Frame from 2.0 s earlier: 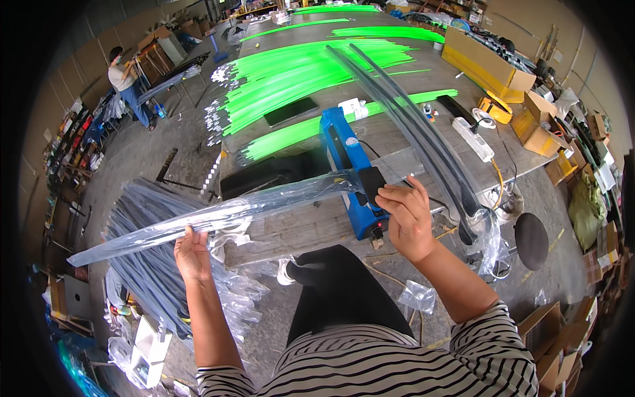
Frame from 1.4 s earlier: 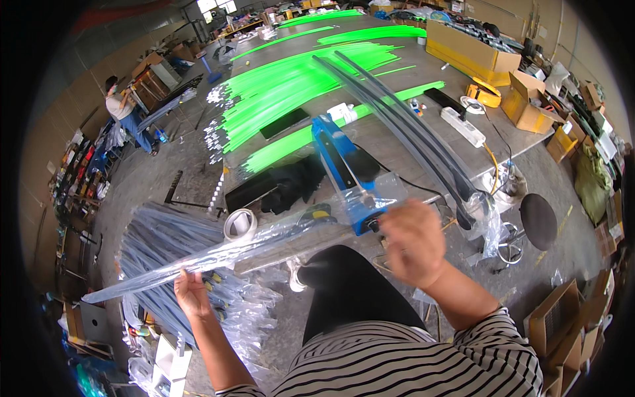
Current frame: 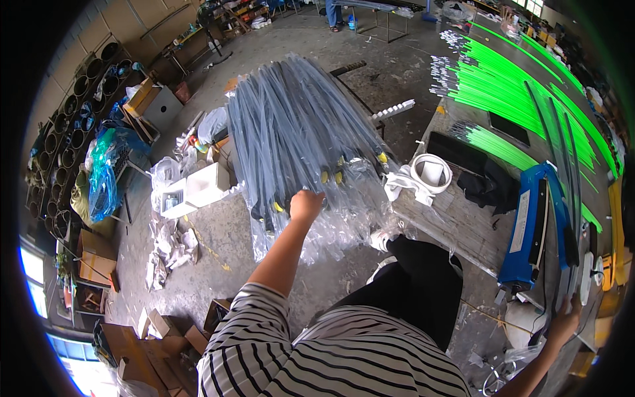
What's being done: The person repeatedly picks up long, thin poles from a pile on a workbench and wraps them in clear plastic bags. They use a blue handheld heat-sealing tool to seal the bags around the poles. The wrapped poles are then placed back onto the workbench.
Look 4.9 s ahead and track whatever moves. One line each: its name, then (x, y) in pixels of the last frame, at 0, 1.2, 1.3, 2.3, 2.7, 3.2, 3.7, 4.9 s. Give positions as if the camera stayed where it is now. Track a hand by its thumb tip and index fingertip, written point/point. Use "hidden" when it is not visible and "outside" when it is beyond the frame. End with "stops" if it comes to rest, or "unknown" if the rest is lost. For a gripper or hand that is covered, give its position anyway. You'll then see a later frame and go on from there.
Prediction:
long dark pole in clear plastic sleeve: (293, 139) (353, 195) (356, 195) (371, 206) (385, 233) (389, 233) (386, 229) (410, 226)
left hand: (319, 194)/(311, 202) (362, 209)/(366, 216) (352, 194)/(359, 200) (352, 197)/(352, 194) (299, 170)/(307, 163) (289, 165)/(297, 159) (288, 167)/(297, 161) (298, 167)/(306, 160)
right hand: (568, 299)/(577, 290) (420, 308)/(427, 295) (422, 320)/(431, 303) (468, 339)/(476, 329) (501, 333)/(502, 330) (514, 332)/(520, 327) (485, 336)/(499, 333) (545, 305)/(541, 308)

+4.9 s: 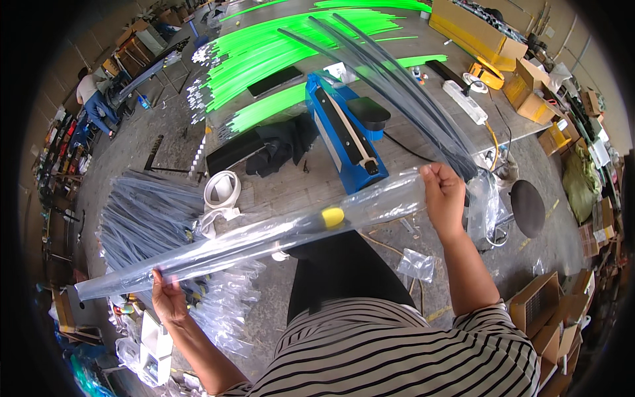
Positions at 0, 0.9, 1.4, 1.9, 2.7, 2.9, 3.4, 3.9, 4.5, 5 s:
long dark pole in clear plastic sleeve: (223, 252) (217, 190) (216, 188) (217, 189) (216, 188) (209, 192) (186, 264) (386, 18) (310, 51) hidden
left hand: (154, 277)/(154, 268) (165, 222)/(167, 212) (163, 213)/(166, 207) (163, 213)/(166, 208) (164, 214)/(168, 208) (161, 220)/(164, 214) (136, 271)/(138, 258) (207, 252)/(206, 242) (199, 264)/(197, 276) (205, 271)/(205, 275)
right hand: (424, 170)/(425, 174) (406, 120)/(400, 96) (402, 151)/(380, 134) (398, 168)/(380, 156) (391, 169)/(379, 160) (410, 173)/(401, 161) (339, 289)/(300, 276) (487, 152)/(480, 129) (487, 125)/(488, 102) (313, 253)/(304, 247)

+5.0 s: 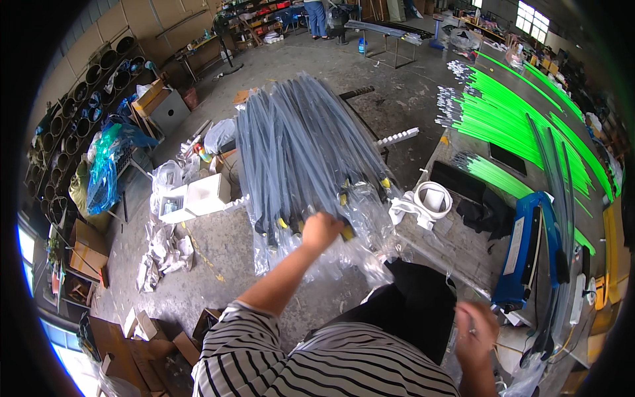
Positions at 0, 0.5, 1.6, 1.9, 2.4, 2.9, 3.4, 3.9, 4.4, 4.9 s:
long dark pole in clear plastic sleeve: (298, 164) (339, 200) (348, 199) (341, 230) (379, 240) (377, 235) (398, 233) (425, 214) (443, 197) (426, 188)
left hand: (340, 225)/(334, 225) (390, 297)/(388, 302) (367, 220)/(369, 222) (303, 193)/(311, 192) (298, 182)/(304, 182) (292, 180)/(298, 178) (309, 175)/(317, 175) (344, 165)/(350, 166) (383, 158)/(379, 164) (389, 158)/(383, 162)
right hand: (463, 312)/(465, 303) (400, 301)/(397, 289) (442, 343)/(452, 319) (471, 344)/(485, 318) (519, 333)/(517, 324) (521, 331)/(522, 315) (540, 308)/(530, 311) (554, 286)/(545, 297) (556, 265)/(549, 278) (561, 290)/(570, 276)

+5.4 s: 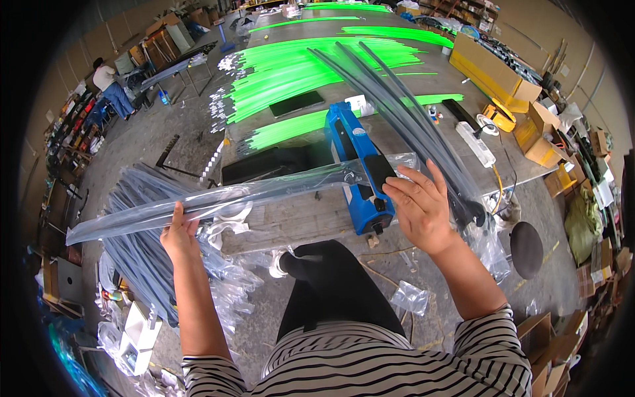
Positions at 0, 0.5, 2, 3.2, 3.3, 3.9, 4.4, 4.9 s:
long dark pole in clear plastic sleeve: (226, 198) (229, 201) (422, 87) hidden hidden hidden hidden hidden
long dark pole in clear plastic sleeve: hidden hidden hidden (177, 258) (182, 263) (218, 263) (211, 278) (221, 285)
left hand: (178, 204)/(179, 210) (178, 207)/(179, 214) (186, 262)/(183, 249) (295, 313)/(291, 314) (311, 318)/(307, 316) (209, 257)/(220, 255) (208, 267)/(215, 263) (166, 281)/(170, 273)
right hand: (404, 198)/(392, 188) (393, 205)/(388, 199) (474, 206)/(471, 176) (262, 283)/(262, 283) (259, 291)/(263, 293) (354, 321)/(346, 302) (360, 311)/(347, 287) (406, 257)/(403, 259)

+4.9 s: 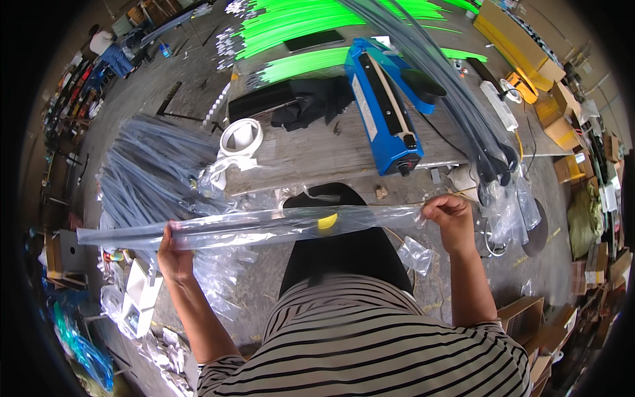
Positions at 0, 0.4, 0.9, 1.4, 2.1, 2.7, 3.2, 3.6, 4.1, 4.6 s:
long dark pole in clear plastic sleeve: (223, 229) (222, 239) (234, 236) (288, 224) (209, 241) (192, 240) (190, 244) (193, 247) (220, 245) (178, 229)
left hand: (164, 231)/(168, 222) (158, 234)/(162, 224) (151, 235)/(153, 220) (168, 210)/(169, 203) (163, 237)/(163, 222) (167, 238)/(165, 227) (167, 240)/(165, 229) (168, 239)/(167, 226) (165, 239)/(167, 225) (196, 226)/(196, 219)
right hand: (430, 205)/(426, 208) (420, 217)/(418, 211) (418, 229)/(417, 225) (397, 224)/(402, 224) (412, 232)/(411, 234) (412, 226)/(417, 216) (413, 224)/(414, 229) (414, 217)/(416, 223) (461, 206)/(466, 202) (338, 259)/(335, 234)

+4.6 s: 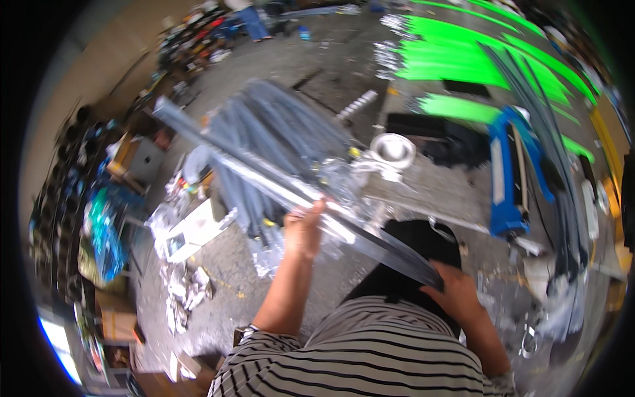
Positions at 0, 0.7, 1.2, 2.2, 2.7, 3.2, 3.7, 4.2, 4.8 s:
long dark pole in clear plastic sleeve: (303, 198) (286, 172) (330, 202) (360, 217) (400, 172) (397, 153) (387, 150) (390, 149) (393, 149)
left hand: (321, 205)/(322, 198) (268, 163)/(274, 163) (370, 224)/(371, 219) (312, 194)/(319, 191) (351, 158)/(354, 158) (368, 142)/(364, 146) (369, 137)/(366, 139) unknown
right hand: (426, 289)/(435, 267) (463, 301)/(462, 299) (450, 297)/(455, 289) (515, 273)/(509, 273) (561, 206)/(557, 218) (555, 180)/(552, 189) (560, 207)/(562, 187) (551, 221)/(550, 202) (534, 224)/(535, 214)

